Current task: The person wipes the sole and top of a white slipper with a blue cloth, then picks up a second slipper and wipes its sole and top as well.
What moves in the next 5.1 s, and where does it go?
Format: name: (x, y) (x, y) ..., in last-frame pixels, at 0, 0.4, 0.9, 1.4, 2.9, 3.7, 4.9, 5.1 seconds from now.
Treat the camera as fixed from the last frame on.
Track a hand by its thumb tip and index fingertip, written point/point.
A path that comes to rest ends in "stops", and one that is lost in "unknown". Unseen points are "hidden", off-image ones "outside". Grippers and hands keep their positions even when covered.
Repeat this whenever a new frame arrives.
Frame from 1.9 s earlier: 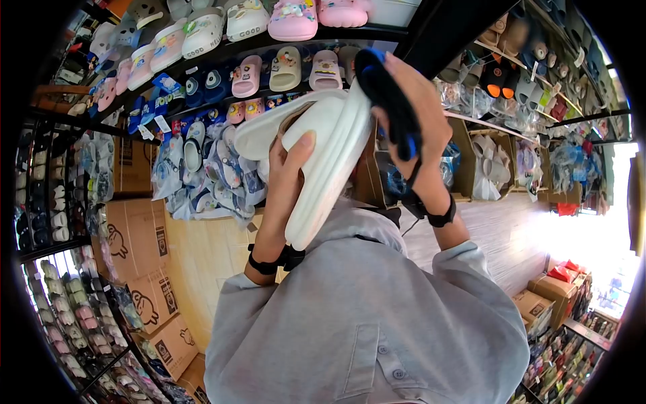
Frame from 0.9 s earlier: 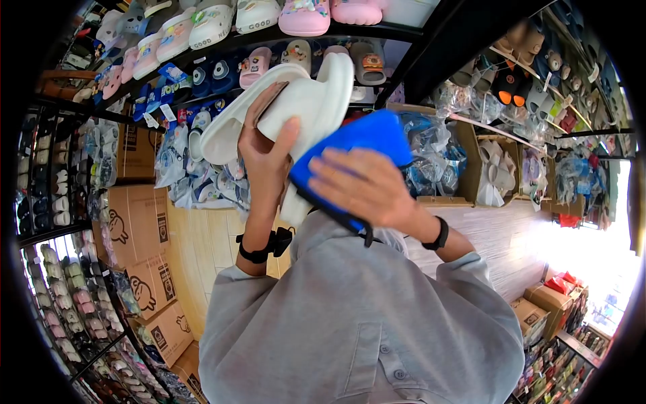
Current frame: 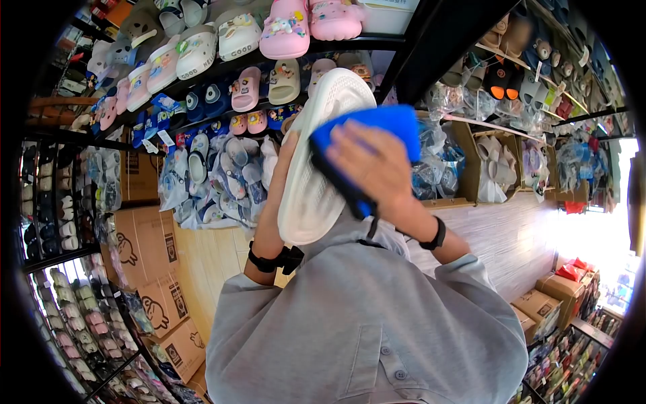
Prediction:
pair of white slippers: (318, 155) (320, 154) (328, 173) (349, 214) (200, 350) (138, 339) (101, 267) (97, 258)
blue cloth with black edging: (365, 151) (357, 158) (329, 229) (387, 195) (215, 370) (160, 353) (106, 300) (95, 277)
left hand: (284, 140)/(320, 127) (297, 136)/(332, 136) (305, 152)/(336, 148) (329, 193)/(353, 177) (189, 360)/(190, 340) (130, 346)/(130, 326) (97, 273)/(96, 255) (91, 257)/(100, 252)
right hand: (353, 167)/(333, 143) (353, 182)/(327, 168) (327, 250)/(301, 246) (376, 212)/(350, 201) (228, 378)/(222, 384) (171, 363)/(172, 371) (110, 309)/(105, 310) (101, 287)/(94, 285)

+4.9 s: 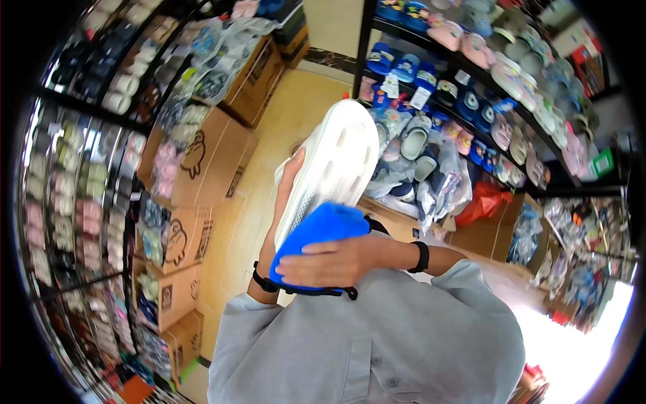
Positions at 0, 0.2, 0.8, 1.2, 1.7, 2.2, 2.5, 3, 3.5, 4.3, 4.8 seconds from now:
pair of white slippers: (325, 180) (345, 163) (362, 191) (367, 184) (405, 211) (416, 207) (427, 216) (407, 223) (401, 230) (420, 231) (413, 226)
blue cloth with black edging: (319, 248) (357, 198) (434, 189) (394, 225) (466, 225) (444, 247) (432, 260) (455, 254) (461, 252) (411, 277) (438, 268)
left hand: (311, 183)/(308, 151) (329, 150)/(359, 159) (360, 162)/(381, 178) (356, 147)/(384, 153) (406, 189)/(426, 190) (411, 168)/(441, 181) (427, 192)/(441, 186) (410, 186)/(432, 201) (405, 189)/(427, 204) (414, 205)/(430, 197) (413, 197)/(433, 205)
right hand: (318, 269)/(291, 265) (349, 222)/(324, 209) (412, 188)/(435, 160) (381, 239)/(370, 221) (456, 225)/(467, 199) (427, 259)/(426, 241) (413, 272)/(408, 256) (436, 263)/(434, 245) (447, 258)/(455, 236) (394, 291)/(386, 279) (422, 277)/(419, 262)

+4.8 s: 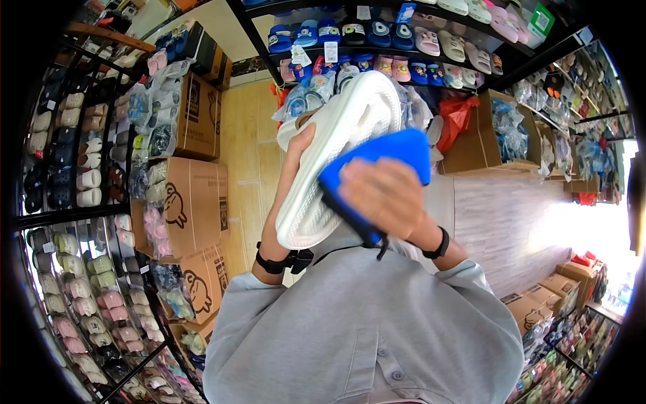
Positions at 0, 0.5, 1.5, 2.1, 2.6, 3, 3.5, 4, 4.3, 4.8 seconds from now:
pair of white slippers: (329, 154) (342, 168) (356, 154) (353, 153) (358, 140) (341, 154) (339, 137) (336, 137) (338, 155) (330, 149)
blue cloth with black edging: (373, 180) (409, 153) (368, 201) (371, 196) (363, 192) (401, 144) (376, 174) (354, 209) (406, 137) (357, 198)
left hand: (304, 125)/(344, 125) (321, 132)/(355, 141) (341, 153)/(363, 130) (333, 131)/(364, 131) (326, 119)/(358, 110) (322, 116)/(359, 121) (316, 120)/(348, 112) (307, 105)/(344, 100) (326, 128)/(354, 116) (309, 118)/(341, 117)
right hand: (362, 197)/(345, 182) (396, 159)/(391, 136) (362, 227)/(336, 218) (361, 220)/(338, 213) (350, 216)/(327, 203) (389, 160)/(376, 133) (371, 196)/(349, 183) (346, 237)/(323, 233) (398, 145)/(386, 113) (355, 226)/(332, 223)

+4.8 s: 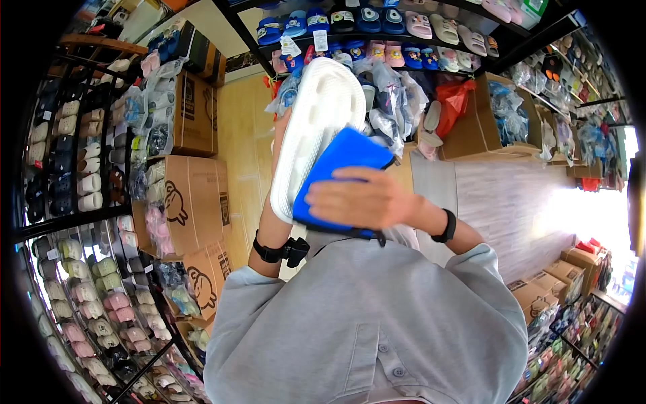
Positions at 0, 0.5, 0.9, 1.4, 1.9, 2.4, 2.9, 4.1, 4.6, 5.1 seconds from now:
pair of white slippers: (315, 134) (350, 135) (366, 166) (382, 125) (392, 76) (360, 69) (339, 55) (299, 13) (292, 24) (280, 45)
blue cloth with black edging: (343, 182) (350, 194) (416, 130) (388, 178) (419, 90) (416, 34) (326, 78) (371, 31) (352, 54) (328, 100)
left hand: (291, 104)/(325, 101) (310, 111)/(337, 108) (352, 123)/(385, 129) (353, 110)/(380, 110) (354, 68)/(390, 68) (333, 47)/(371, 56) (328, 52)/(337, 56) (312, 25)/(291, 1) (317, 25)/(291, 5) (265, 26)/(274, 28)
right hand: (342, 211)/(317, 208) (341, 220)/(314, 209) (406, 141)/(392, 114) (384, 209)/(360, 199) (404, 108)/(387, 82) (407, 46)/(394, 23) (318, 92)/(293, 83) (365, 47)/(355, 32) (341, 71)/(324, 55) (326, 122)/(301, 113)

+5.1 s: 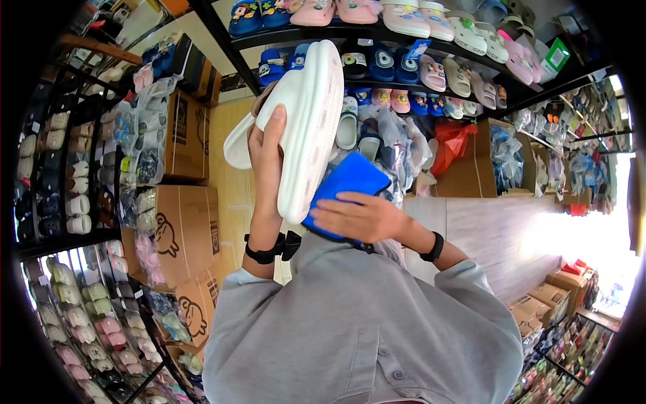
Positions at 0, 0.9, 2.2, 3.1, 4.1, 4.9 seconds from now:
pair of white slippers: (298, 129) (319, 151) (287, 180) (291, 194) (300, 194) (322, 184)
blue cloth with black edging: (346, 197) (336, 219) (346, 240) (375, 164) (361, 184) (352, 217)
left hand: (281, 106)/(289, 97) (302, 147)/(310, 115) (240, 166)/(278, 134) (262, 171)/(292, 149) (270, 166)/(313, 161) (294, 169)/(321, 158)
right hand: (342, 220)/(318, 213) (331, 248)/(307, 242) (345, 256)/(321, 249) (371, 166)/(353, 135) (348, 191)/(328, 158) (337, 233)/(307, 227)

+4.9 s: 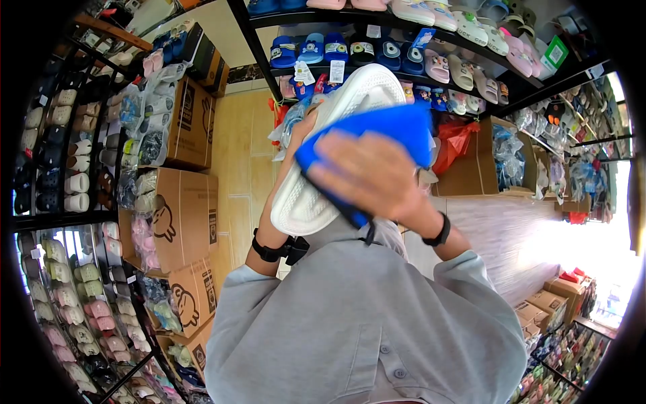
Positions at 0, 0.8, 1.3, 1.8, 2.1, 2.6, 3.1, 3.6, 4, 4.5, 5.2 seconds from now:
pair of white slippers: (331, 141) (357, 142) (359, 153) (365, 143) (379, 112) (387, 71) (407, 76) (373, 123) (375, 116) stops
blue cloth with black edging: (363, 157) (341, 209) (422, 139) (408, 128) (359, 182) (403, 200) (432, 198) (438, 178) (428, 172) (411, 155) (386, 147)
left hand: (304, 124)/(331, 118) (333, 132)/(340, 113) (346, 119)/(374, 123) (340, 109)/(371, 119) (327, 102)/(358, 103) (308, 98)/(332, 100) (377, 115)/(359, 101) (366, 158)/(352, 139) (339, 148)/(340, 151) (401, 182)/(394, 155) (385, 170)/(381, 140)
right hand: (347, 177)/(318, 162) (329, 229)/(297, 229) (402, 149)/(389, 122) (398, 143)/(384, 119) (348, 208)/(328, 191) (395, 202)/(397, 177) (432, 192)/(432, 184) (452, 167)/(443, 163) (457, 155)/(438, 149) (407, 151)/(416, 137) (393, 164)/(403, 129)

